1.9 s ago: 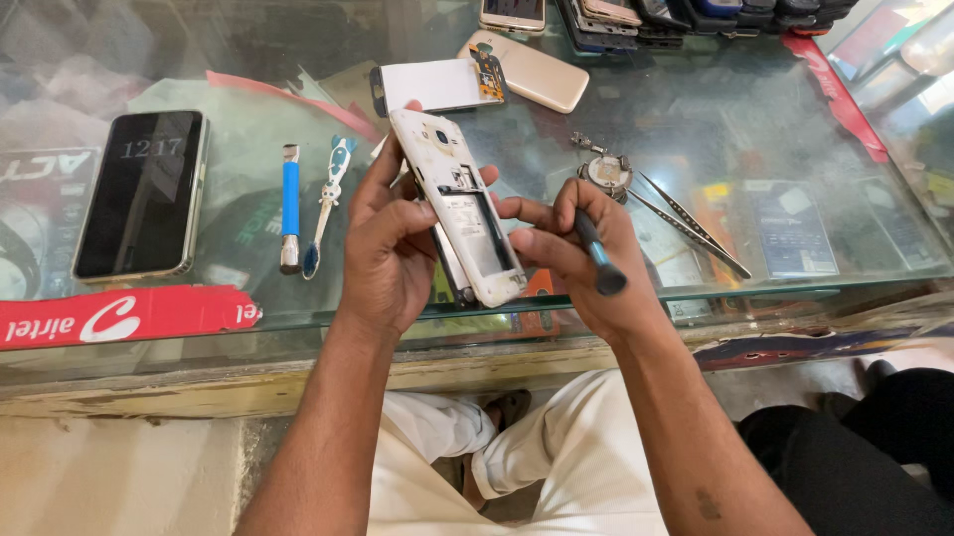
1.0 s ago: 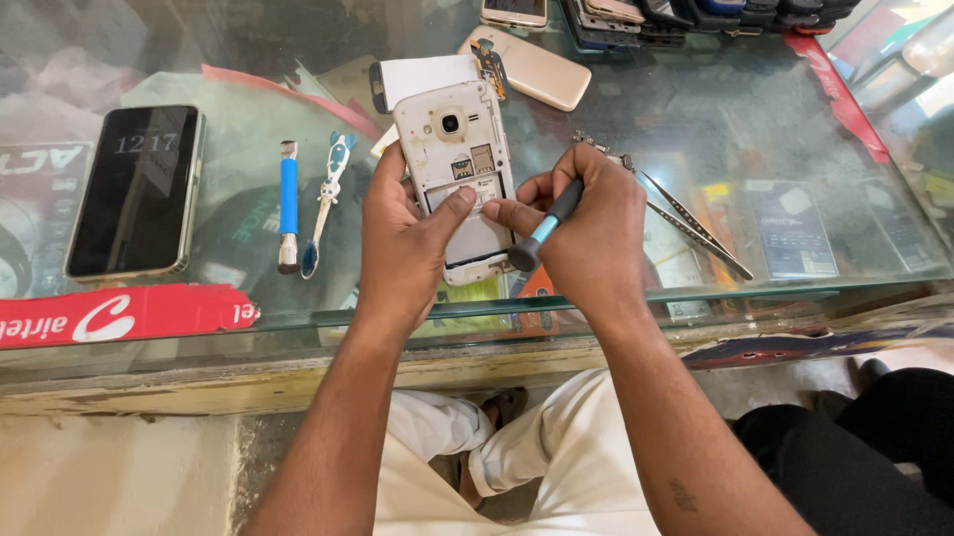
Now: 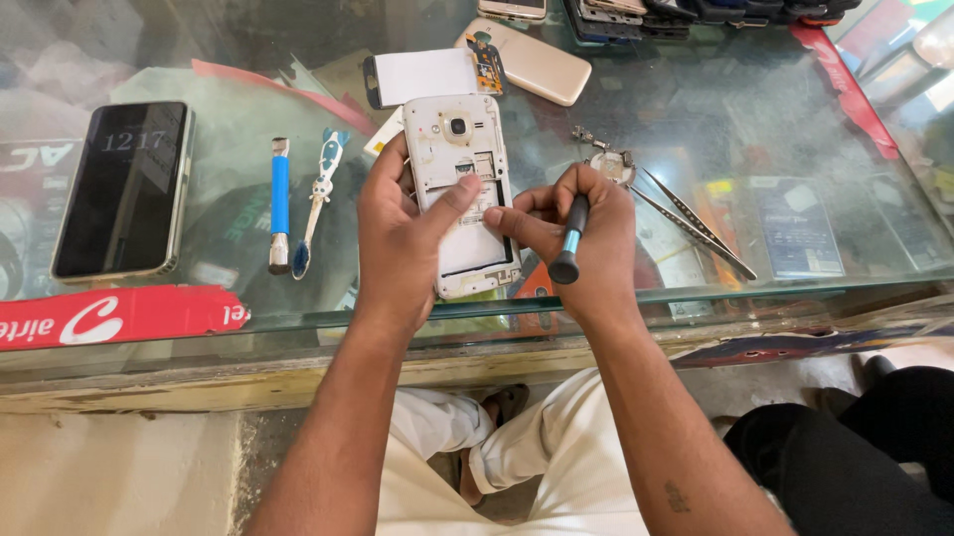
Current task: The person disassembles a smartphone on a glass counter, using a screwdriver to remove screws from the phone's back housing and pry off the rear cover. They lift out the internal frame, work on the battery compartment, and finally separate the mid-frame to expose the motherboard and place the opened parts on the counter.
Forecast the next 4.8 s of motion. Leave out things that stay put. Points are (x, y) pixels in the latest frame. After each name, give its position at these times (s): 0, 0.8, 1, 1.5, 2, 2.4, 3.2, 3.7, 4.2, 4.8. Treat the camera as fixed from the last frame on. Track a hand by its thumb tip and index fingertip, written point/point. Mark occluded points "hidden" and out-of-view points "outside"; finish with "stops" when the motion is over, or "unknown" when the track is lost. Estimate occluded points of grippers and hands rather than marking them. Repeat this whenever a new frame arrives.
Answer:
opened white smartphone: (462, 195) (443, 217) (442, 223) (448, 226) (458, 227) (472, 228) (476, 202) (510, 209) (511, 209) (489, 203)
black and teal screwdriver: (574, 229) (583, 246) (565, 245) (550, 251) (520, 268) (544, 259) (610, 190) (592, 190) (587, 187) (607, 218)
left hand: (465, 180)/(447, 131) (392, 144)/(435, 91) (395, 142)/(440, 93) (389, 144)/(454, 112) (401, 141)/(459, 117) (426, 145)/(469, 116) (430, 140)/(444, 105) (501, 202)/(475, 105) (493, 187)/(473, 111) (532, 192)/(482, 125)
right hand: (499, 214)/(561, 215) (528, 219)/(543, 208) (529, 234)/(523, 207) (508, 228)/(522, 218) (492, 231)/(495, 219) (507, 225)/(518, 213) (597, 143)/(551, 165) (504, 230)/(535, 179) (542, 198)/(533, 175) (602, 198)/(550, 172)

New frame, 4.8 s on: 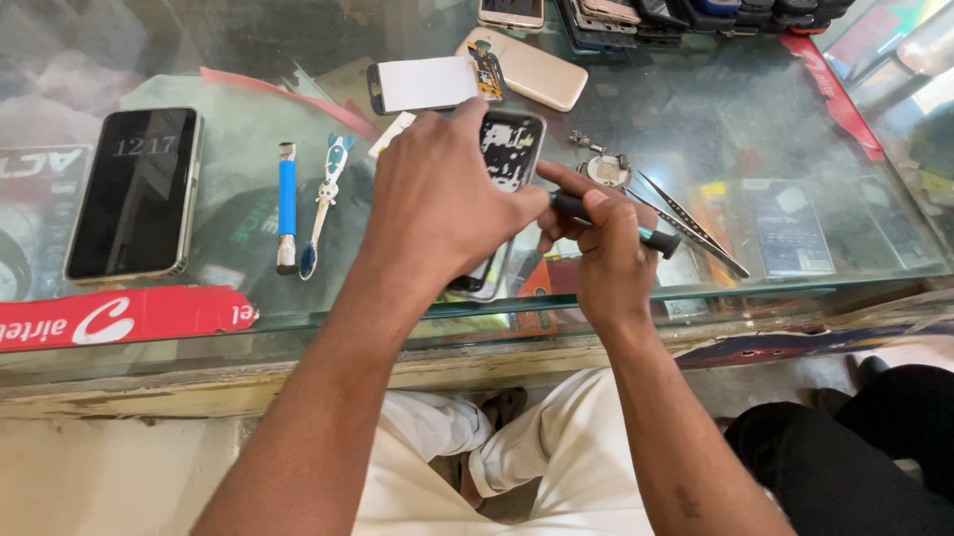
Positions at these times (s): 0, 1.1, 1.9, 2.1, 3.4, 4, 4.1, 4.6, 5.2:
opened white smartphone: (489, 205) (462, 250) (457, 251) (459, 250) (495, 255) (500, 209) (503, 210) (499, 222) (513, 184)
black and teal screwdriver: (604, 220) (594, 263) (593, 228) (589, 186) (659, 217) (576, 186) (581, 189) (570, 189) (597, 179)
left hand: (531, 195)/(482, 130) (495, 265)/(484, 211) (485, 267)/(473, 219) (483, 263)/(458, 229) (532, 263)/(499, 175) (534, 201)/(475, 140) (540, 204)/(484, 148) (529, 206)/(473, 187) (491, 258)/(464, 132)
right hand: (599, 201)/(548, 176) (570, 252)/(579, 239) (565, 220)/(562, 230) (556, 186)/(560, 209) (663, 181)/(635, 223) (532, 248)/(561, 167) (540, 247)/(568, 176) (542, 236)/(553, 180) (562, 198)/(566, 149)

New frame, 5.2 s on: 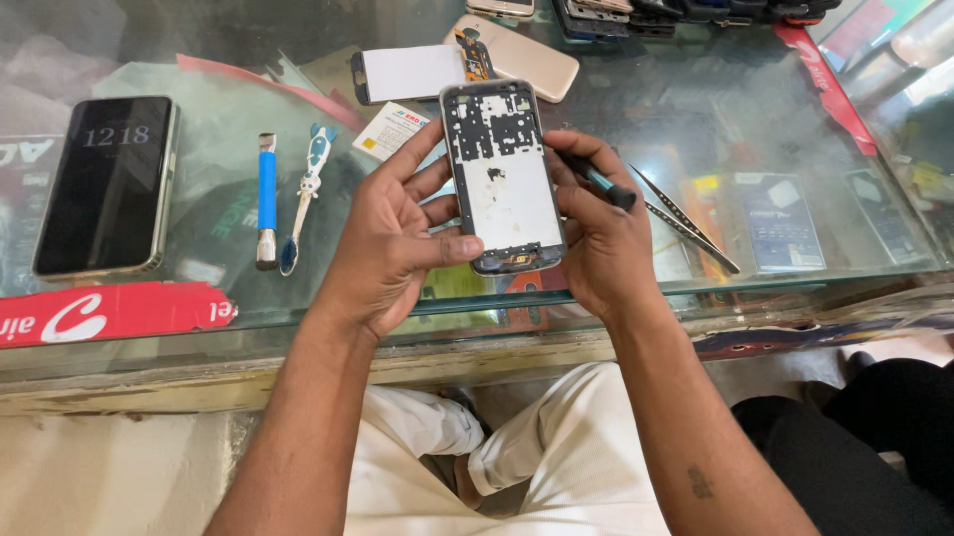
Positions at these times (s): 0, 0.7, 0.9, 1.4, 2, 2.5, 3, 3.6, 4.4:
opened white smartphone: (502, 177) (463, 163) (483, 157) (490, 178) (471, 218) (467, 226) (469, 202) (456, 197) (505, 195)
black and teal screwdriver: (589, 173) (556, 179) (554, 182) (552, 176) (535, 198) (530, 196) (543, 187) (533, 204) hidden
left hand: (479, 253)/(453, 123) (482, 211)/(452, 146) (492, 205)/(450, 150) (508, 207)/(471, 152) (471, 206)/(449, 101) (446, 209)/(449, 131) (405, 212)/(411, 88) (388, 173)/(405, 117) (471, 194)/(420, 106)
right hand: (552, 191)/(557, 142) (499, 251)/(519, 189) (497, 255)/(531, 197) (531, 251)/(507, 171) (507, 279)/(494, 205) (509, 284)/(485, 208) (469, 299)/(486, 195) (435, 306)/(471, 205) (604, 238)/(527, 192)

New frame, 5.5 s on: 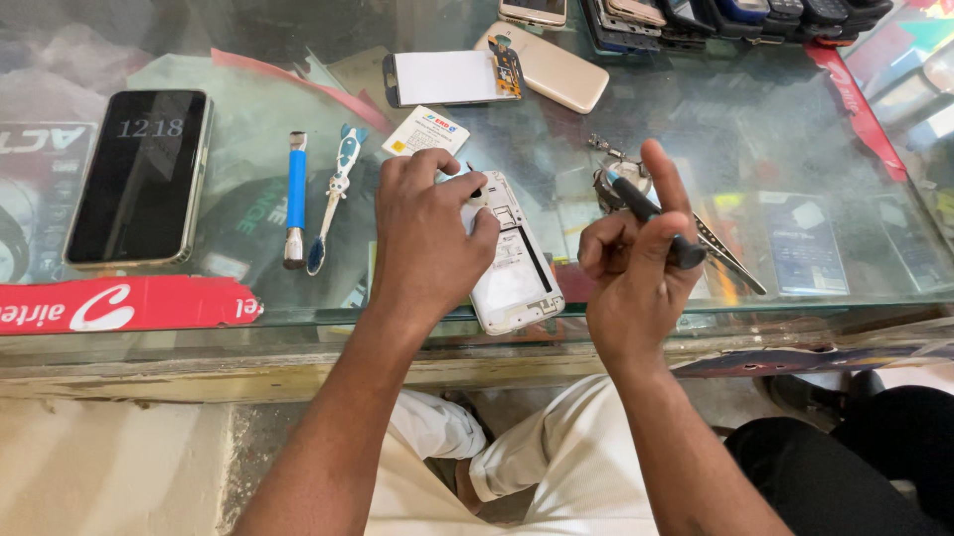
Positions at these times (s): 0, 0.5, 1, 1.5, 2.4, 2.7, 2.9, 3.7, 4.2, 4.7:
opened white smartphone: (504, 253) (504, 266) (507, 271) (500, 276) stops
black and teal screwdriver: (644, 208) (659, 95) (550, 90) (532, 101) (532, 106) stops
left hand: (481, 213)/(481, 180) (491, 223)/(489, 189) (501, 228)/(495, 190) stops
right hand: (677, 224)/(649, 155) (655, 48)/(631, 74) (527, 104)/(577, 23) (510, 119)/(569, 30) (514, 122)/(565, 39) (508, 134)/(562, 58) (498, 141)/(555, 52) (517, 142)/(562, 46) (509, 149)/(562, 50) (518, 143)/(573, 46)

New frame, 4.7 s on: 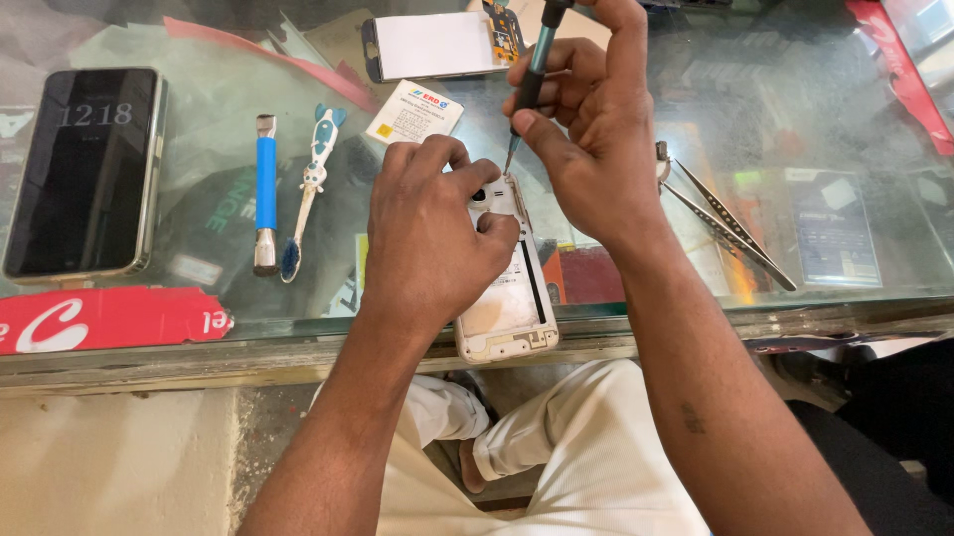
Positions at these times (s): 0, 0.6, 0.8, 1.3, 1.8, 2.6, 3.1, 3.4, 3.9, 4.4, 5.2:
black and teal screwdriver: (532, 79) (517, 87) (529, 82) (523, 84) (527, 82) (536, 83) (526, 85) (529, 83) (525, 85) (530, 83) (634, 184)
left hand: (497, 221)/(490, 173) (497, 223)/(491, 174) (496, 221)/(489, 172) (495, 223)/(488, 174) (494, 222)/(490, 173) (493, 221)/(489, 172) (492, 223)/(487, 171) (490, 222)/(488, 171) (492, 223)/(488, 174) (491, 221)/(488, 170) (487, 198)/(490, 169)
right hand: (519, 118)/(582, 3) (498, 128)/(550, 18) (524, 124)/(568, 16) (503, 130)/(569, 9) (508, 120)/(569, 12) (529, 114)/(585, 4) (498, 126)/(572, 11) (521, 119)/(579, 14) (505, 118)/(572, 13) (526, 120)/(581, 7) (596, 177)/(604, 162)

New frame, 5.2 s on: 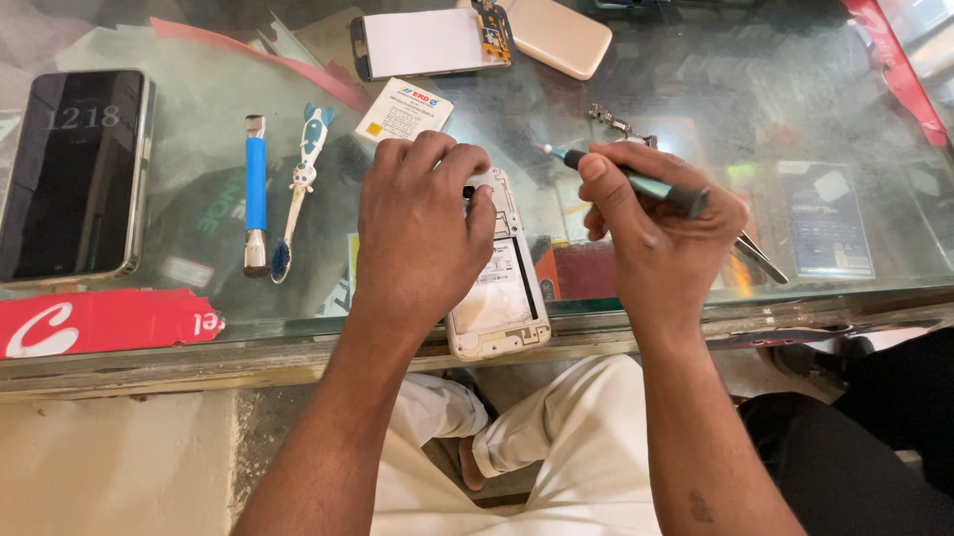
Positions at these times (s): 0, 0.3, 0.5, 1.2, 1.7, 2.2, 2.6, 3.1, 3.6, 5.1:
black and teal screwdriver: (626, 179) (587, 212) (584, 214) (572, 209) (566, 208) (564, 208) (567, 207) (561, 212) stops
right hand: (588, 172)/(596, 157) (575, 213)/(583, 197) (574, 214)/(581, 198) (558, 211)/(566, 194) (557, 211)/(564, 197) (557, 210)/(564, 195) (558, 210)/(569, 194) (551, 213)/(561, 198) (550, 214)/(561, 200) (543, 213)/(552, 203)

